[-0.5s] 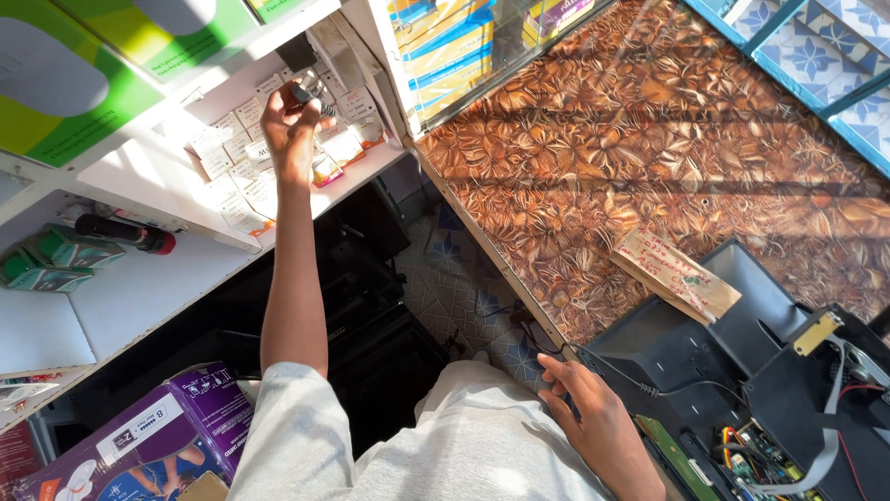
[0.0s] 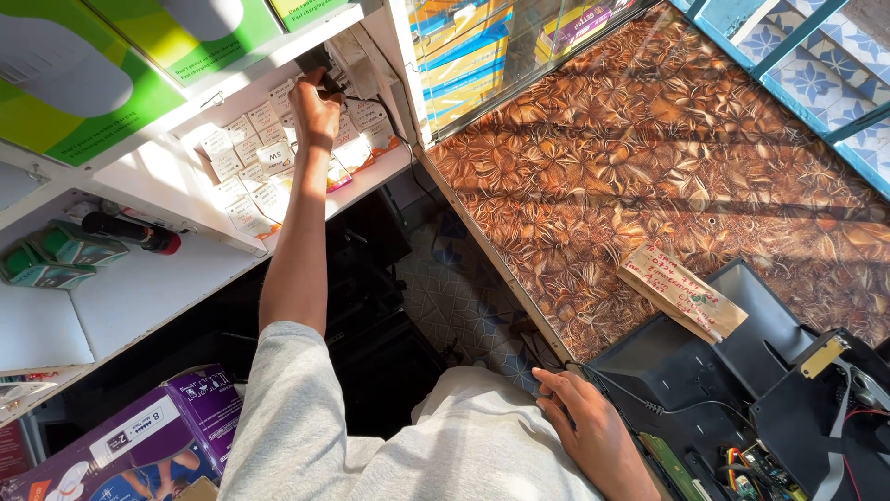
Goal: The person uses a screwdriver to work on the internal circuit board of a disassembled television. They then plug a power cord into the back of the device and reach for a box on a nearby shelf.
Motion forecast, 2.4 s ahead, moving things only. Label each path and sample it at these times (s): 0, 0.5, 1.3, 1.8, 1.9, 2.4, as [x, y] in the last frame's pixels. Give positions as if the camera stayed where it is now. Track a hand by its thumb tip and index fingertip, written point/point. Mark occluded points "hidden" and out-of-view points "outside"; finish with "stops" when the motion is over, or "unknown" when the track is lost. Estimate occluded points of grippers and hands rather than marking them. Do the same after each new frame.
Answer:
left hand: [335, 97]/[330, 66] [328, 98]/[320, 49] unknown
right hand: [541, 405]/[534, 370] [537, 392]/[528, 362] [554, 423]/[544, 406] [643, 448]/[637, 425] [696, 474]/[691, 448] outside

